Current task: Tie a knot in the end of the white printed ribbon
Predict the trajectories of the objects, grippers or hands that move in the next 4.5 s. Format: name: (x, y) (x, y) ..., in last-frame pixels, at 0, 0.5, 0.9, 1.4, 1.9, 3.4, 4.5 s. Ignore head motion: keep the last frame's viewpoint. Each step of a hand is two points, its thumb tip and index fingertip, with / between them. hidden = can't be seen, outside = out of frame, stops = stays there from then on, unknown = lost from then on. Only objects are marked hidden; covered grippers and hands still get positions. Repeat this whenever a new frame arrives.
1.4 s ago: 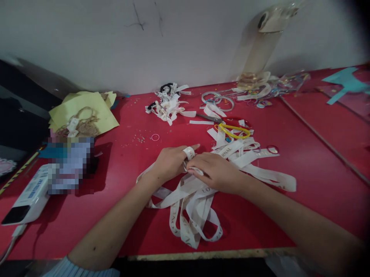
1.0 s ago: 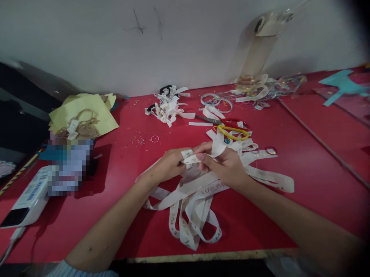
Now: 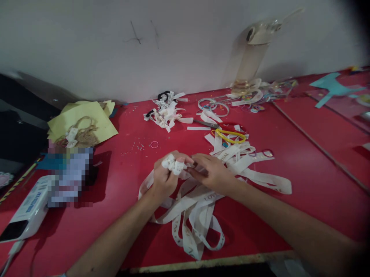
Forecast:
white printed ribbon: (186, 186) (182, 187) (182, 184) (184, 181) (187, 179) stops
small pink elastic band: (154, 145) (155, 146) (165, 152) (187, 164) (190, 160) (191, 160) (196, 155)
left hand: (183, 160)/(190, 164) (181, 166)/(192, 166) (170, 154)/(180, 154) (164, 147)/(173, 148) (179, 153)/(187, 151) (184, 162)/(195, 154) (186, 151)/(192, 144)
right hand: (190, 170)/(186, 165) (158, 159)/(160, 157) (184, 161)/(182, 162) (193, 164)/(203, 162) (195, 160)/(206, 159) (193, 160)/(196, 155) (202, 155)/(194, 147)

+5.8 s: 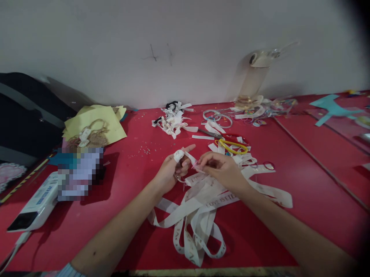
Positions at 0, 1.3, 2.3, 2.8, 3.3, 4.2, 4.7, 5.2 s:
white printed ribbon: (193, 182) (192, 182) (194, 185) (194, 189) stops
small pink elastic band: (195, 165) hidden (199, 152) hidden hidden hidden hidden hidden
left hand: (185, 150)/(195, 146) (191, 156)/(196, 146) (185, 150)/(196, 144) (195, 157)/(202, 151) (196, 156)/(204, 151) (193, 154)/(203, 151) (196, 153)/(207, 151) unknown
right hand: (199, 167)/(202, 166) (201, 167)/(193, 166) (205, 166)/(199, 166) (199, 172)/(191, 169) (197, 175)/(191, 175) (198, 171)/(189, 167) (198, 169)/(191, 165) (199, 167)/(193, 166)

